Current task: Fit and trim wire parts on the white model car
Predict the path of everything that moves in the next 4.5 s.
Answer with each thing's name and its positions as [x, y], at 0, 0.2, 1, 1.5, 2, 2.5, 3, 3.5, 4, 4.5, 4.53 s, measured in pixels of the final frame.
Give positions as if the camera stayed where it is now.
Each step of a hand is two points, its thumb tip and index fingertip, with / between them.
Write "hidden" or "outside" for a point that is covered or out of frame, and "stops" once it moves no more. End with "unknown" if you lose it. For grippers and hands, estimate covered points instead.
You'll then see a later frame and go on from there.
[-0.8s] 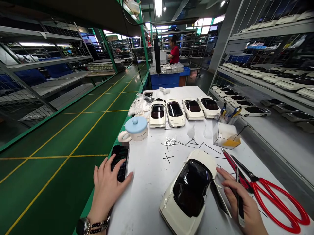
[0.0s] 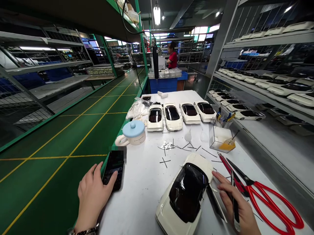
white model car with open doors: [186, 193] [186, 193] [188, 193] [188, 193] [197, 188] [195, 189] [187, 191] [181, 184] [180, 187] [184, 186] [184, 186]
metal tweezers: [235, 201] [233, 199] outside [239, 233] outside outside [226, 214] [199, 204] [183, 185] [181, 167] [182, 167]
left hand: [114, 170]/[103, 163] [114, 170]/[107, 163] [186, 166]/[186, 162] [185, 157]/[182, 155] [208, 207]/[187, 174] [189, 201]/[192, 172] [173, 192]/[171, 164] [167, 171]/[168, 155] [155, 159]/[156, 158] [148, 157]/[149, 159] [148, 157]/[149, 159]
right hand: [219, 193]/[217, 189] [220, 192]/[216, 187] [221, 226]/[223, 220] [227, 223]/[220, 217] outside/[264, 231] [287, 233]/[272, 223] [210, 216]/[217, 217] [189, 202]/[194, 204] [176, 185]/[180, 188] [170, 173]/[174, 175] [170, 173]/[174, 175]

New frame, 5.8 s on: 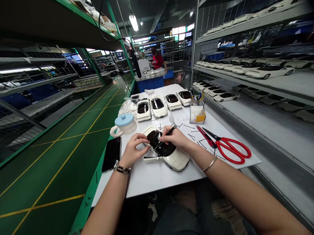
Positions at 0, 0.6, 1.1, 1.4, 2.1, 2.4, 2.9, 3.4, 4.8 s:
white model car with open doors: [164, 148] [164, 145] [161, 139] [158, 139] [158, 139] [158, 139] [158, 140] [157, 143] [157, 143]
metal tweezers: [167, 134] [174, 124] [164, 118] [158, 117] [161, 115] [162, 114] [166, 112] [173, 130] [174, 131]
thin black wire piece: [146, 149] [150, 155] [148, 149] [147, 146] [147, 145] [147, 146] [149, 144] stops
right hand: [158, 139]/[165, 138] [167, 125]/[172, 123] [158, 120]/[163, 120] [155, 119]/[157, 118] [154, 119]/[153, 117] [153, 118]/[152, 115] [156, 116]/[160, 113] [157, 133]/[162, 131] [158, 134]/[164, 133]

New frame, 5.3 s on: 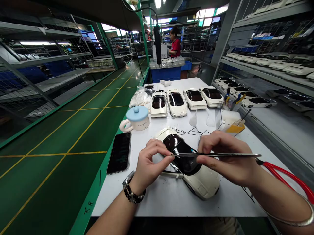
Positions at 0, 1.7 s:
metal tweezers: [218, 155] [243, 170]
thin black wire piece: [173, 155] [166, 149]

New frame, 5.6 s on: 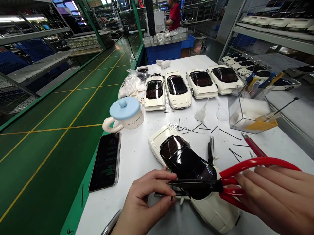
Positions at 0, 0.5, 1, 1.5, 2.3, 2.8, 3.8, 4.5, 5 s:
white model car with open doors: [191, 173] [193, 173] [193, 175] [197, 189] [182, 186] [180, 187] [181, 192] [195, 200] [197, 196]
small translucent glue bottle: [200, 114] [200, 114] [200, 114] [200, 129] [200, 191] [194, 192] [191, 192] [278, 130] [204, 120]
thin black wire piece: [173, 193] [176, 208] [179, 226] stops
left hand: [172, 196]/[174, 198] [172, 200]/[174, 207] [166, 196]/[165, 218] [160, 196]/[158, 210] [147, 182]/[155, 201] [147, 182]/[157, 203] [148, 185]/[157, 206] [149, 188]/[157, 209] [152, 188]/[157, 209]

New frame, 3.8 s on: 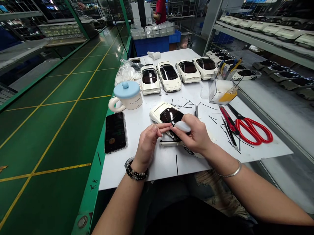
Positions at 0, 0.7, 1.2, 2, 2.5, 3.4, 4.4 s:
white model car with open doors: [176, 125] [184, 128] [185, 127] [184, 127] [184, 133] [187, 131] [182, 130]
metal tweezers: [230, 134] [230, 134] [230, 134] [230, 134] [230, 134] hidden [212, 129]
small translucent glue bottle: [182, 127] [226, 83] [190, 96] [190, 94] stops
left hand: [155, 125]/[162, 138] [156, 125]/[162, 139] [158, 126]/[162, 141] [161, 127]/[162, 141] [170, 146]/[173, 159] [178, 166]/[181, 165] [182, 175]/[183, 170]
right hand: [174, 128]/[185, 131] [223, 82]/[232, 84] [189, 99]/[194, 92] [196, 152]/[205, 133] [211, 151]/[207, 124] [247, 132]/[246, 135] [204, 128]/[205, 132]

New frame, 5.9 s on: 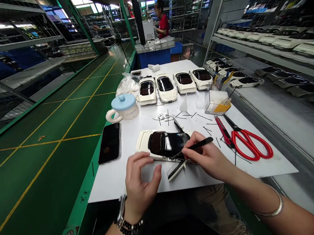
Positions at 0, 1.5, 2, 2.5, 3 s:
metal tweezers: [193, 148] [193, 156] [194, 156] [195, 157] [228, 146]
left hand: [158, 166]/[155, 160] [165, 154]/[162, 141] stops
right hand: [183, 149]/[189, 150] [183, 159]/[189, 159] [183, 158]/[188, 159] [185, 159]/[189, 159] [218, 145]/[222, 144]

